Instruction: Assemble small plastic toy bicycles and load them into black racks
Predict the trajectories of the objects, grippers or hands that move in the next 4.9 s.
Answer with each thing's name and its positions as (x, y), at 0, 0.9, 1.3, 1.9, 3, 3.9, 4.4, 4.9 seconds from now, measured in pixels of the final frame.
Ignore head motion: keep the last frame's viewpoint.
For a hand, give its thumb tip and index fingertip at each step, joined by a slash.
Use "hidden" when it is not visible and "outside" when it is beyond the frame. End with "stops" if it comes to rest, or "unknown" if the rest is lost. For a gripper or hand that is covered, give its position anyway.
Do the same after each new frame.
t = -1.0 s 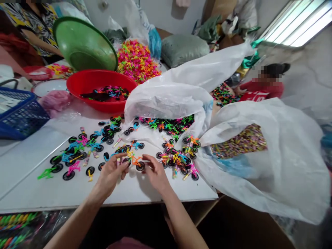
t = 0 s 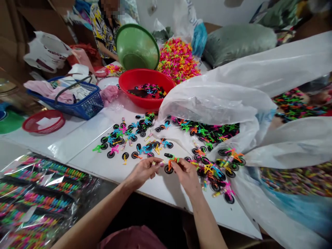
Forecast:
orange toy bicycle with green fork: (170, 163) (172, 174) hidden hidden hidden hidden hidden hidden
small wrapped candy stick: (157, 164) (160, 172) hidden hidden hidden hidden hidden hidden
small wrapped candy stick: hidden hidden hidden (159, 162) (161, 123) (157, 122) (154, 124) (149, 128)
left hand: (161, 165)/(162, 163) (162, 175)/(167, 169) (161, 177)/(166, 168) (164, 164)/(166, 159) (168, 126)/(166, 123) (163, 123)/(164, 124) (161, 124)/(161, 126) (157, 127)/(158, 129)
right hand: (168, 164)/(170, 169) (173, 172)/(174, 170) unknown

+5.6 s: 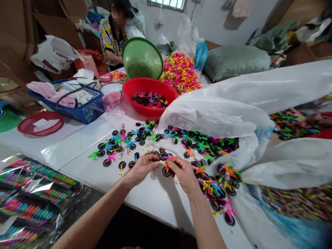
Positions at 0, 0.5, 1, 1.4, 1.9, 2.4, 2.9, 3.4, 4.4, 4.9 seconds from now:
orange toy bicycle with pink fork: (167, 165) (164, 176) hidden hidden hidden hidden hidden hidden hidden hidden
orange toy bicycle with green fork: hidden hidden hidden hidden (187, 152) (188, 150) (166, 175) (162, 175) (169, 184) hidden
green toy bicycle: hidden hidden (156, 137) (161, 138) (171, 130) (169, 132) hidden hidden hidden hidden
small wrapped candy stick: (158, 163) (157, 173) hidden hidden hidden hidden hidden hidden hidden hidden
left hand: (161, 164)/(162, 163) (164, 176)/(163, 180) (147, 145)/(150, 143) (147, 143)/(149, 142) (146, 151)/(149, 150) (140, 154)/(139, 153) (140, 163)/(141, 160) (145, 178)/(148, 177) (163, 182)/(164, 178) (152, 173)/(154, 174)
right hand: (166, 161)/(166, 166) (166, 172)/(166, 179) (167, 143)/(165, 136) (158, 140)/(160, 138) (179, 134)/(179, 130) (190, 150)/(186, 149) (173, 174)/(168, 171) (159, 173)/(162, 176) (176, 178)/(177, 188) (167, 156)/(165, 153)

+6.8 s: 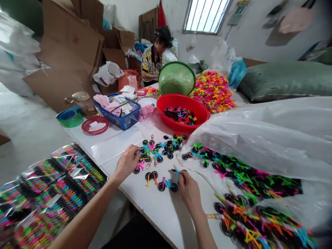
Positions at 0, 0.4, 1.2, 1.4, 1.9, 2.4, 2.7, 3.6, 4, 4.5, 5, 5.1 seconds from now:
blue toy bicycle: (175, 176) (190, 199) (185, 196) (185, 196) (184, 196) (184, 197) (184, 202) (196, 209) (191, 210) (185, 212) (186, 213) (185, 219)
blue bicycle piece with wheel: hidden hidden (158, 130) (182, 103) hidden hidden hidden hidden hidden hidden hidden hidden
small wrapped candy stick: (176, 172) (176, 172) (176, 172) (176, 172) (176, 172) (176, 172) (176, 172) (183, 202) (171, 204) (172, 211) (175, 208) (174, 214)
left hand: (140, 153)/(142, 151) (162, 156)/(159, 142) (161, 125)/(163, 124) (177, 97)/(175, 99) (156, 151)/(159, 150) (156, 153)/(158, 148) (167, 158)/(168, 156) (190, 206)/(190, 205) (181, 208)/(182, 205) (181, 212)/(184, 210) (182, 213)/(182, 212) (181, 218)/(182, 217)
right hand: (181, 176)/(178, 176) (195, 197)/(193, 196) (193, 193)/(189, 194) (192, 193)/(190, 194) (190, 194)/(189, 194) (191, 195)/(189, 194) (189, 200)/(185, 200) (199, 205)/(197, 209) (191, 208)/(190, 214) (189, 210)/(186, 215) (189, 212)/(187, 214) (188, 214)/(187, 220)

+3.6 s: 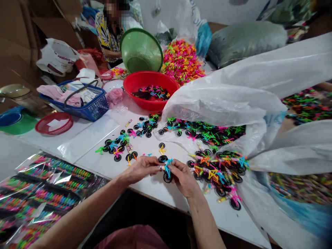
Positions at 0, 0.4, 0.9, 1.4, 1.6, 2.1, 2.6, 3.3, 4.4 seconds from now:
blue toy bicycle: (166, 168) (163, 171) (161, 173) (161, 174) (161, 179) (159, 173) (236, 163) stops
blue toy bicycle with pink fork: (147, 159) (147, 159) (147, 159) (147, 159) (147, 159) (147, 159) (147, 159) (154, 161) (158, 175)
small wrapped candy stick: (159, 167) (151, 172) (153, 177) (154, 174) (154, 178) (151, 176) hidden hidden hidden
small wrapped candy stick: (129, 123) (129, 123) (129, 123) (129, 123) (129, 123) (129, 123) (135, 134) (147, 157) (146, 174)
left hand: (163, 168)/(165, 168) (158, 172)/(160, 170) (159, 175)/(162, 173) (158, 175)/(160, 175) (157, 179)/(159, 179) (158, 175)/(160, 175) (130, 120)/(131, 119) (154, 159)/(153, 155) (154, 176)/(155, 176)
right hand: (169, 165)/(169, 169) (164, 170)/(165, 174) (164, 172)/(163, 176) (163, 173)/(163, 175) (162, 175)/(163, 179) (159, 170)/(159, 175) (182, 158)/(181, 152) (158, 168)/(158, 160) (158, 173)/(162, 178)

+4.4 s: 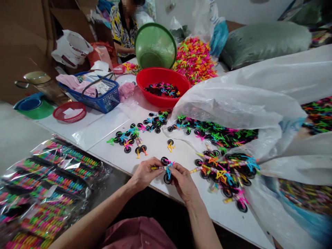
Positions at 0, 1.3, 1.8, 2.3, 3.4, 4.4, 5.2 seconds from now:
pink toy bicycle with blue fork: (142, 127) (142, 127) (142, 127) (139, 123) (160, 144) (167, 171) hidden
left hand: (164, 170)/(165, 170) (161, 173)/(162, 174) (140, 139)/(143, 142) (135, 141)/(139, 140) (153, 146)/(152, 146) (163, 172)/(161, 173) (128, 147)/(129, 146)
right hand: (169, 167)/(172, 173) (163, 170)/(165, 175) (187, 144)/(186, 141) (140, 126)/(140, 121) (161, 147)/(164, 145) (168, 167)/(167, 172) (170, 148)/(169, 142)

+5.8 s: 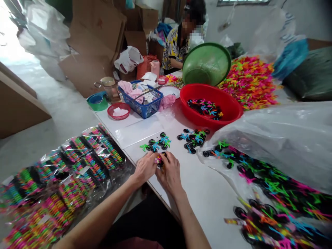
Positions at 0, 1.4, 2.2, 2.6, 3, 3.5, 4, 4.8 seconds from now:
blue toy bicycle with green fork: (165, 140) (165, 143) (191, 161) (199, 165) (195, 179) (202, 194) (211, 204) hidden
blue toy bicycle with green fork: (155, 145) (158, 149) (204, 225) (204, 225) (204, 225) (204, 225) (204, 225) (217, 195)
green and blue bicycle piece: hidden hidden (191, 148) (182, 153) (182, 153) (182, 153) (182, 153) hidden
left hand: (154, 162)/(160, 154) (153, 149)/(159, 145) (183, 154)/(188, 151) (190, 166)/(187, 159) (193, 178)/(193, 177) (199, 192)/(194, 190) (207, 201)/(204, 199) (201, 151)/(200, 139)
right hand: (158, 167)/(161, 154) (164, 144)/(163, 136) (191, 158)/(189, 162) (203, 161)/(202, 164) (201, 179)/(200, 184) (207, 192)/(203, 196) (226, 208)/(221, 211) (199, 205)/(200, 194)

